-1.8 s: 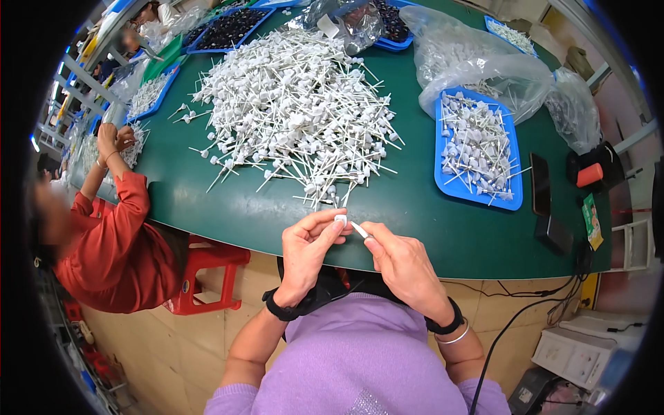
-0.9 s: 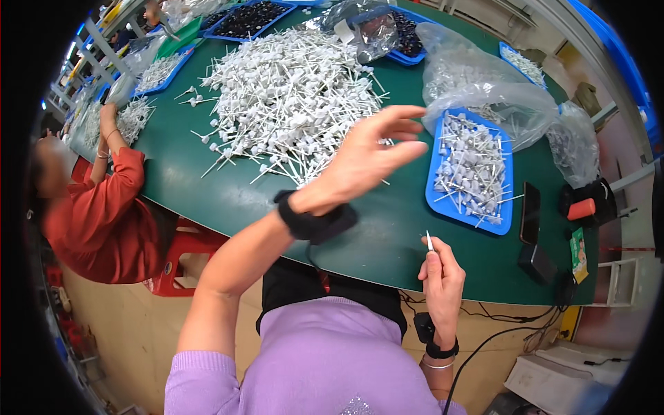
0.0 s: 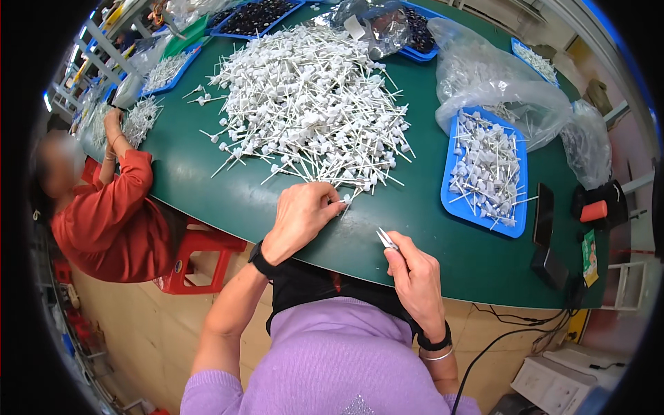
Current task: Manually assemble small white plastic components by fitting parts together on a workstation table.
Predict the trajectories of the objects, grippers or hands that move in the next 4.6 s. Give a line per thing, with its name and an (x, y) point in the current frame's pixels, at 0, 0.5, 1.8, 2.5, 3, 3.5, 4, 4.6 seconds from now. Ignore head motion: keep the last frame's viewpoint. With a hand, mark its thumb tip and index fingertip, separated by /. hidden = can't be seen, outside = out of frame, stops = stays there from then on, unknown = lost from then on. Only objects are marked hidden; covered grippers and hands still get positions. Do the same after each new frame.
small metal tweezers: (387, 240) (361, 241) (357, 242) (356, 243) (355, 243) (356, 240) (354, 236) (351, 233)
white plastic pump with stem: (345, 201) (350, 230) (348, 233) (347, 234) (345, 234) (342, 232) (343, 227) (344, 226)
left hand: (339, 208)/(331, 205) (345, 242)/(350, 227) (345, 243)/(348, 229) (343, 243)/(347, 230) (340, 242)/(345, 225) (339, 241)/(341, 224) (341, 237)/(337, 221) (341, 235)/(336, 219)
right hand: (388, 250)/(388, 235) (367, 254)/(364, 231) (363, 254)/(361, 233) (361, 252)/(361, 241) (359, 247)/(356, 248) (361, 246)/(354, 244) (357, 249)/(362, 241) (357, 250)/(359, 230)

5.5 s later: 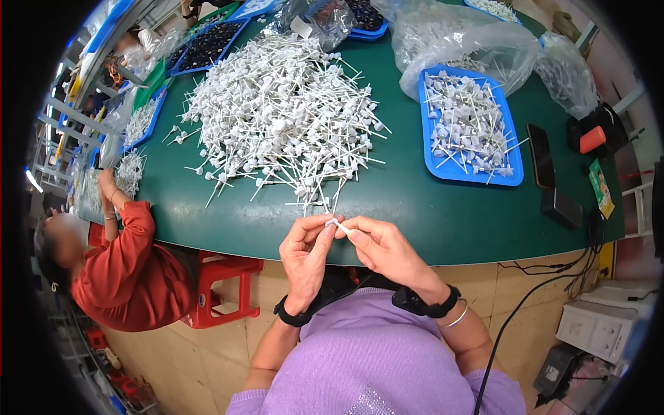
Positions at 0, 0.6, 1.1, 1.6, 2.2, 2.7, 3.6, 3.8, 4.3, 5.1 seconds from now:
small metal tweezers: (344, 229) (362, 227) (362, 227) (359, 227) (358, 227) (362, 226) (351, 226) (350, 227) (347, 225) (344, 217)
white plastic pump with stem: (332, 223) (335, 221) (345, 220) (347, 220) (344, 221) (347, 221) (339, 220) stops
left hand: (331, 229)/(330, 217) (334, 225)/(336, 209) (345, 226)/(345, 210) (346, 226)/(346, 211) (344, 226)/(345, 214) (347, 224)/(349, 213) (339, 224)/(339, 212) (338, 226)/(338, 213) (336, 222)/(338, 210) (338, 219)/(340, 207)
right hand: (349, 233)/(340, 234) (366, 233)/(360, 236) (368, 236)/(369, 227) (366, 238)/(366, 226) (366, 236)/(367, 228) (371, 238)/(373, 229) (358, 236)/(359, 227) (357, 236)/(357, 227) (355, 234)/(358, 226) (353, 227)/(353, 218)

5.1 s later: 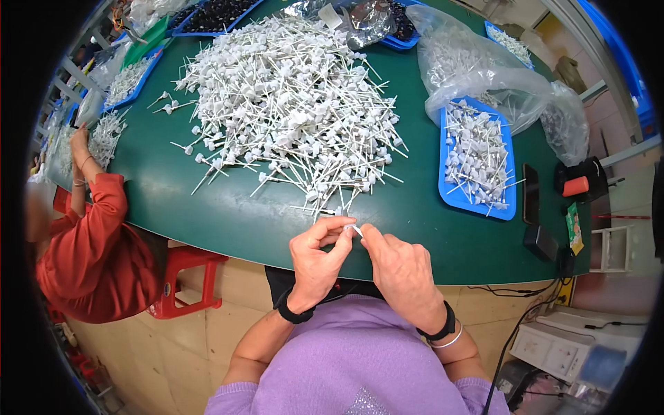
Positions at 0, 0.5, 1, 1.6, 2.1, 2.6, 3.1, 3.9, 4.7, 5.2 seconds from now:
small metal tweezers: (359, 231) (389, 224) (386, 227) (368, 228) (426, 215) hidden hidden (408, 231) (418, 247) (393, 245)
white plastic pump with stem: (350, 228) (350, 219) (351, 221) (363, 225) (382, 207) hidden hidden (378, 239) hidden hidden
left hand: (349, 231)/(351, 219) (349, 224)/(352, 209) (347, 221)/(354, 209) (356, 228)/(360, 217) (378, 213)/(383, 201) (381, 213)/(389, 210) (386, 215)/(394, 212) (385, 246)/(392, 235) (383, 235)/(391, 217) (301, 200)/(303, 194)
right hand: (367, 243)/(368, 233) (393, 235)/(395, 222) (389, 237)/(392, 223) (374, 238)/(368, 222) (423, 227)/(424, 211) (423, 237)/(428, 225) (422, 237)/(429, 228) (416, 243)/(415, 227) (418, 255)/(416, 241) (393, 252)/(392, 239)

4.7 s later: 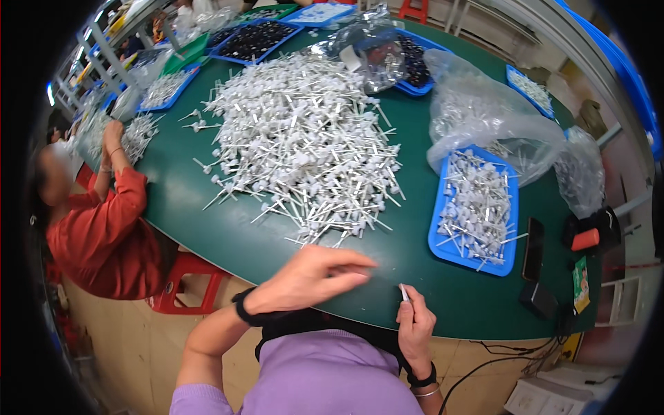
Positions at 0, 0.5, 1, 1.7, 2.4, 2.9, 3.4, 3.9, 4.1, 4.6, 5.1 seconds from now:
small metal tweezers: (405, 294) (378, 288) (373, 288) (327, 279) (327, 280) (326, 280) (325, 277) (322, 279) (322, 278) (325, 276) (326, 274)
white plastic pump with stem: hidden (328, 249) (327, 251) (319, 265) (319, 272) (318, 271) (317, 271) (314, 271) (314, 273) (316, 270) (315, 264)
left hand: (361, 276)/(373, 261) (297, 232)/(299, 227) (324, 255)/(326, 245) (318, 276)/(322, 259) (317, 281)/(320, 264) (316, 281)/(319, 265) (315, 281)/(319, 264) (312, 276)/(317, 261) (311, 276)/(316, 264) (315, 277)/(317, 259) (312, 266)/(317, 253)
right hand: (403, 301)/(404, 287) (378, 295)/(379, 282) (371, 294)/(374, 282) (332, 289)/(328, 269) (343, 291)/(328, 270) (332, 290)/(329, 272) (331, 287)/(328, 274) (327, 285)/(327, 276) (326, 282)/(323, 279) (328, 281)/(325, 275) (331, 284)/(330, 271)

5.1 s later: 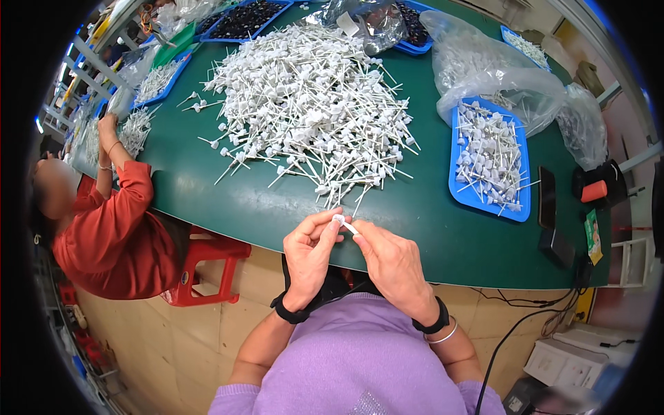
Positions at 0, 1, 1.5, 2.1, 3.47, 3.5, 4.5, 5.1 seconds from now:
small metal tweezers: (351, 228) (351, 224) (353, 226) (353, 228) (410, 247) (407, 247) (380, 242) (346, 216)
white plastic pump with stem: hidden hidden hidden hidden hidden hidden (294, 183) (329, 208)
left hand: (335, 223)/(338, 209) (342, 226)/(337, 211) (340, 226)/(340, 211) (340, 227)/(341, 212) (383, 184)/(389, 176) (357, 181)/(362, 174) (289, 192)/(282, 185) (318, 218)/(315, 207)
right hand: (357, 238)/(354, 224) (358, 236)/(358, 222) (357, 231)/(349, 229) (360, 231)/(346, 235) (412, 253)/(402, 248) (411, 253)/(400, 247) (385, 248)/(376, 241) (352, 229)/(349, 206)

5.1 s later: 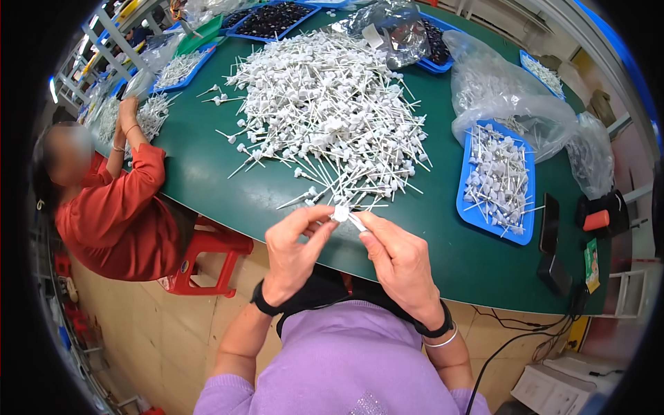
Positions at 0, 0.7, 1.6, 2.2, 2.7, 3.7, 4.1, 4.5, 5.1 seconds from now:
small metal tweezers: (357, 223) (358, 236) (358, 239) stops
white plastic pump with stem: (340, 214) (349, 231) (349, 234) (347, 234) stops
left hand: (329, 222)/(327, 211) (346, 243)/(350, 224) (347, 245)/(350, 227) (347, 245)/(347, 224) (344, 242)/(349, 223) (339, 241)/(343, 224) stops
right hand: (362, 236)/(361, 213) (368, 249)/(361, 228) (369, 250)/(362, 232) (364, 249)/(362, 233) (362, 247)/(364, 238) (360, 244)/(354, 250) (362, 247)/(364, 240) (359, 248)/(362, 239) (360, 245)/(352, 238)

